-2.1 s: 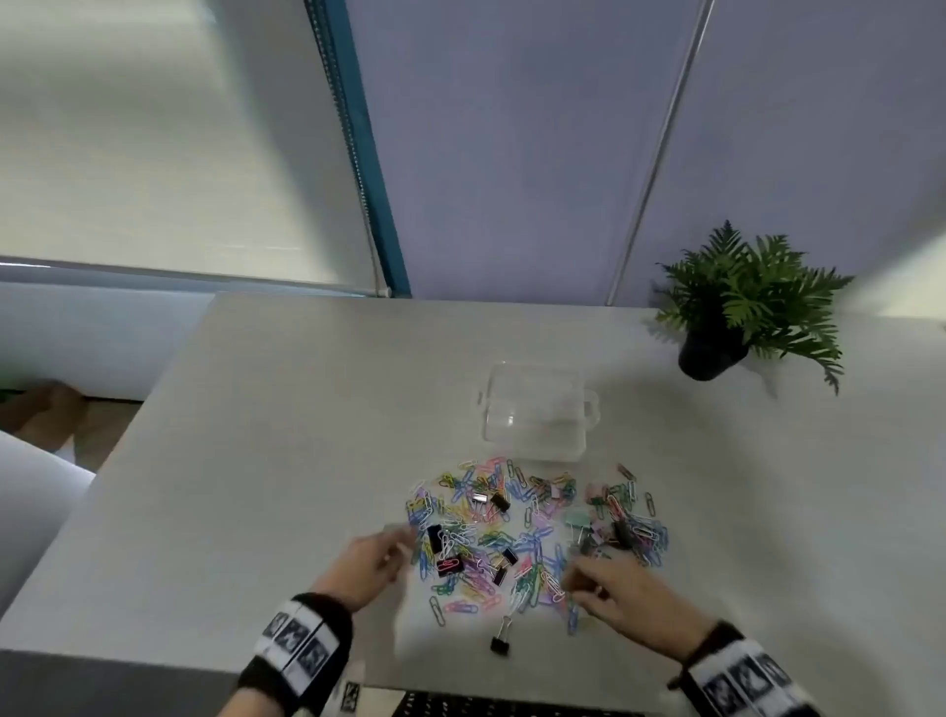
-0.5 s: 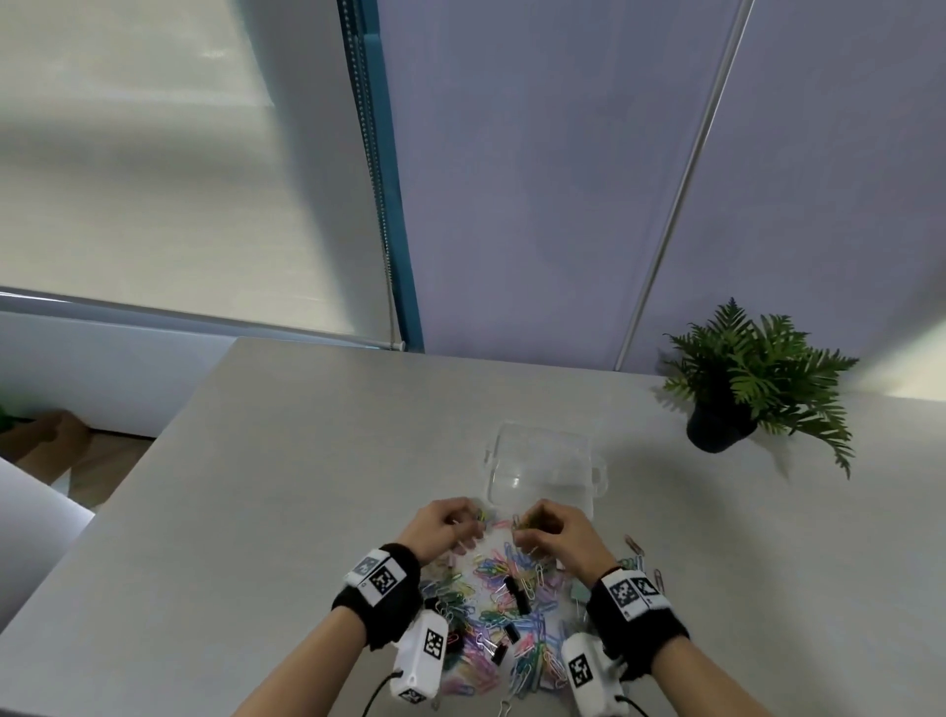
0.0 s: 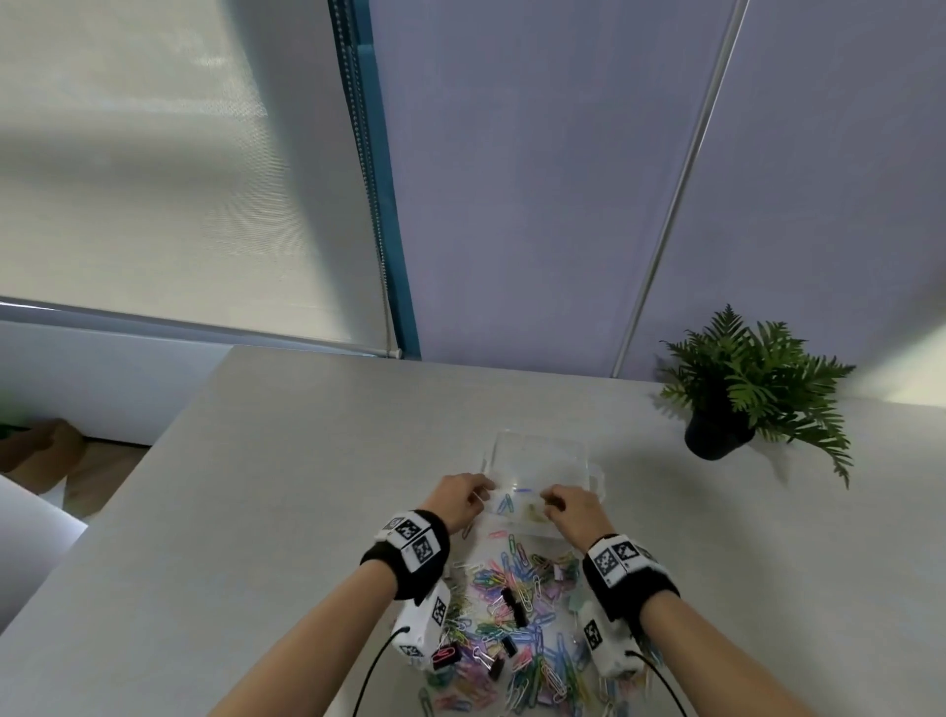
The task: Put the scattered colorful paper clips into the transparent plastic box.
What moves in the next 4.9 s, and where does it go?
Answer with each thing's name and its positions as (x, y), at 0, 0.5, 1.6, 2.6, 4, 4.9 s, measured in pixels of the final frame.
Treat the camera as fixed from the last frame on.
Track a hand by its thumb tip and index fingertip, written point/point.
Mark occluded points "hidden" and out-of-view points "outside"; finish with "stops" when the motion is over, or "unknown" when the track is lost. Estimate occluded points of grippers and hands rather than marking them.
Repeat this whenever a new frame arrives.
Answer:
left hand: (474, 497)/(489, 486) (473, 550)/(467, 523) (499, 499)/(501, 490) (482, 570)/(485, 568) (411, 542)/(432, 520) (427, 563)/(421, 567)
right hand: (550, 503)/(544, 494) (490, 562)/(488, 532) (548, 491)/(537, 492) (522, 566)/(517, 559) (482, 565)/(473, 533) (488, 584)/(481, 579)

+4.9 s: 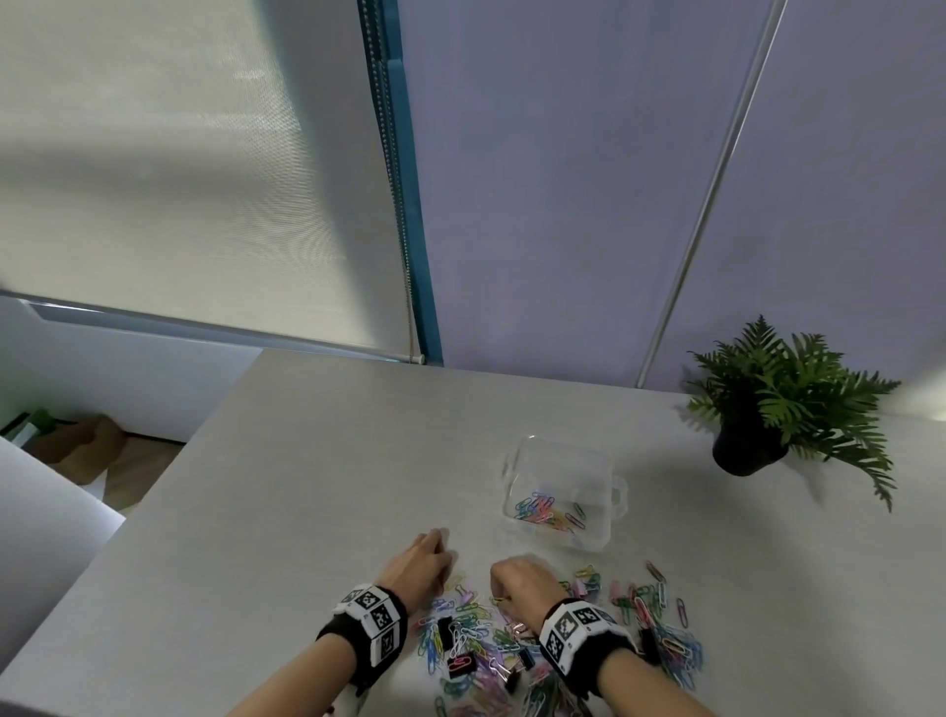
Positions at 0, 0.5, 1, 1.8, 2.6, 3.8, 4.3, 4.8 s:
left hand: (445, 570)/(439, 573) (440, 589)/(440, 576) (426, 593)/(438, 597) (512, 485)/(521, 490) (431, 588)/(435, 570) (424, 600)/(430, 599) (464, 489)/(478, 495) (516, 495)/(524, 483)
right hand: (506, 594)/(499, 589) (514, 558)/(512, 553) (552, 501)/(545, 500) (512, 624)/(492, 589) (532, 553)/(536, 551) (513, 575)/(504, 566) (496, 618)/(486, 608) (530, 579)/(536, 572)

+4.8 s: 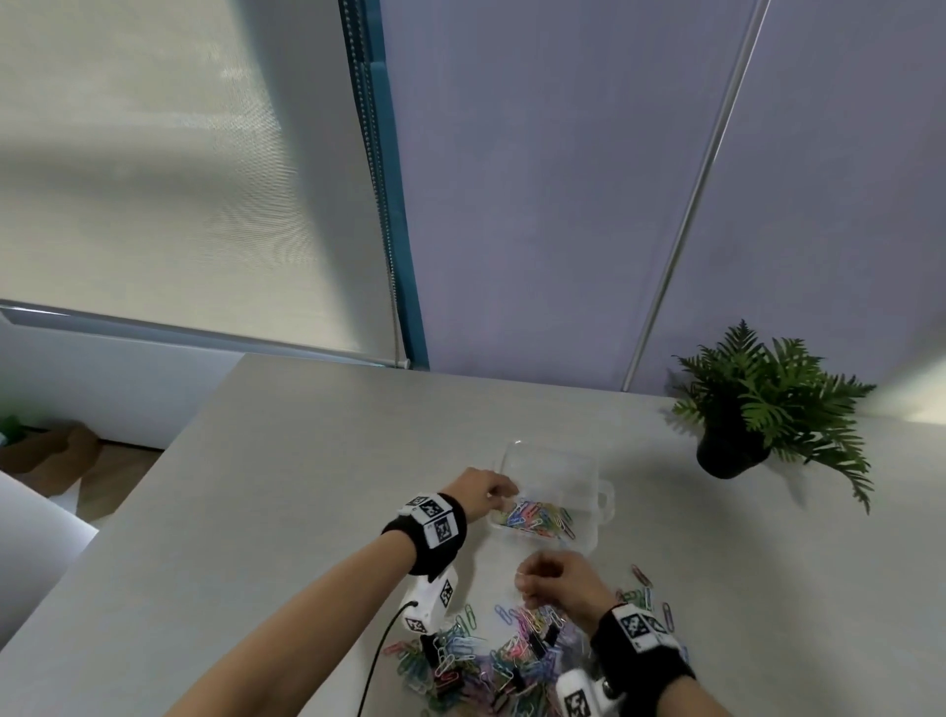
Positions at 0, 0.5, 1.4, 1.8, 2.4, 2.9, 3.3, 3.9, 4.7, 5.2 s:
bunch of colorful paper clips: hidden hidden hidden (414, 629) (523, 495) hidden hidden hidden hidden hidden
left hand: (502, 502)/(511, 489) (391, 611)/(400, 583) (409, 642)/(421, 637) (407, 646)/(415, 623) (514, 502)/(522, 486) (418, 523)/(446, 513) (403, 670)/(401, 602) (450, 695)/(436, 642) (435, 634)/(442, 628) (459, 529)/(466, 523)
right hand: (516, 587)/(523, 580) (547, 508)/(541, 501) (479, 631)/(471, 615) (487, 628)/(485, 625) (544, 552)/(550, 544) (552, 511)/(547, 503) (486, 619)/(439, 573) (476, 624)/(469, 597) (494, 613)/(488, 614) (547, 533)/(551, 526)

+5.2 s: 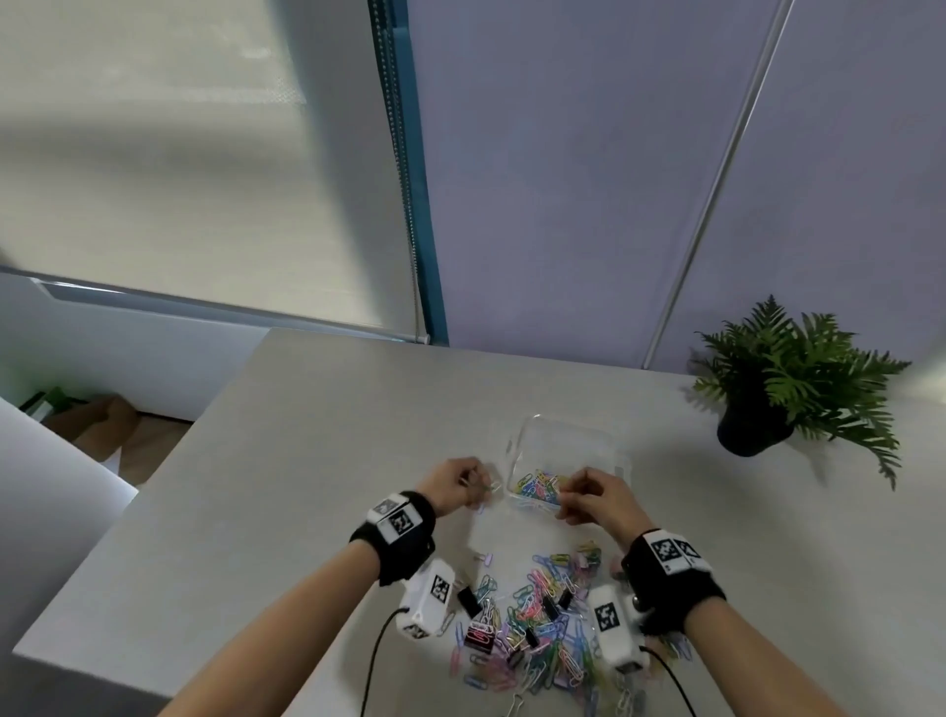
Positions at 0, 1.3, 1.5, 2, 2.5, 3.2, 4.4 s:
black binder clip: (470, 602) (485, 553) (519, 548) (528, 552) stops
left hand: (476, 496)/(483, 490) (424, 598)/(438, 558) (426, 626)/(445, 555) (447, 609)/(466, 574) (452, 601)/(446, 611) (460, 591)/(459, 544) (443, 517)/(457, 519)
right hand: (562, 501)/(567, 495) (475, 568)/(480, 541) (519, 552)/(514, 529) (491, 596)/(477, 578) (495, 603)/(490, 588) (516, 541)/(517, 541) (499, 592)/(489, 585)

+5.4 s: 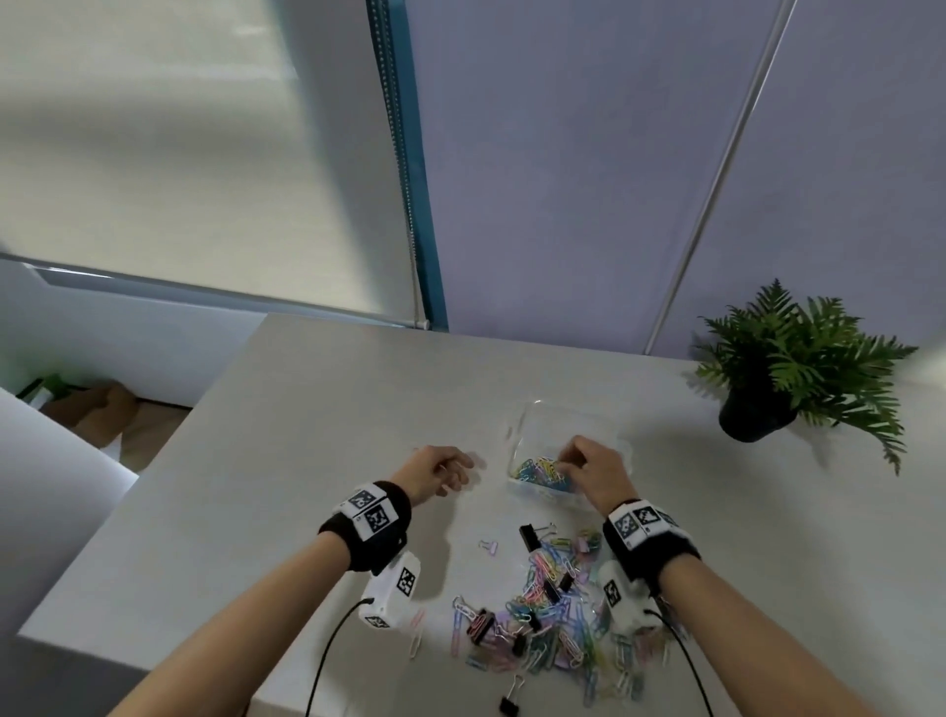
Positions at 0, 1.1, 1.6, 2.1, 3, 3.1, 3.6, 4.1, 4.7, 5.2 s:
black binder clip: (480, 625) (498, 560) (504, 553) stops
bunch of pink paper clips: hidden hidden hidden hidden (520, 559) (523, 556) (574, 480) (569, 472) hidden hidden
left hand: (438, 471)/(464, 467) (457, 614)/(460, 558) (491, 677)/(472, 585) (477, 617)/(473, 573) (477, 587)/(473, 586) (469, 587)/(469, 590) (518, 473)/(525, 479) (437, 563)/(453, 535) (502, 605)/(487, 584) (493, 602)/(490, 597)
right hand: (561, 470)/(563, 465) (491, 562)/(496, 560) (476, 631)/(462, 574) (486, 602)/(476, 575) (514, 562)/(514, 554) (520, 557)/(519, 551) (573, 480)/(573, 474) (568, 480)/(558, 470) (497, 614)/(490, 557) (502, 628)/(498, 598)

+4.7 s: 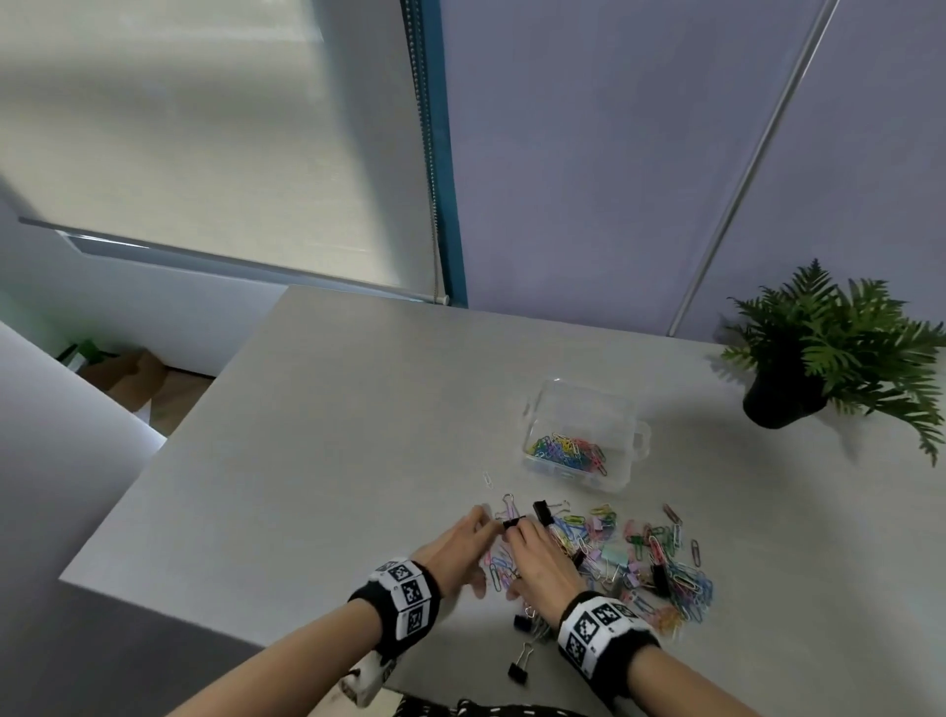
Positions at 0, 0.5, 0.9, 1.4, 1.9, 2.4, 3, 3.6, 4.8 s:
left hand: (513, 576)/(499, 555) (504, 573)/(501, 568) (498, 569)/(497, 559) (533, 456)/(531, 454) (507, 430)/(533, 428) (461, 596)/(477, 541) (480, 566)/(480, 582) (460, 585)/(460, 567) (487, 538)/(492, 535)
right hand: (508, 584)/(502, 530) (512, 598)/(509, 570) (526, 568)/(525, 564) (589, 465)/(592, 462) (610, 455)/(591, 444) (515, 577)/(507, 562) (497, 620)/(497, 594) (515, 555)/(519, 555) (551, 593)/(539, 594)

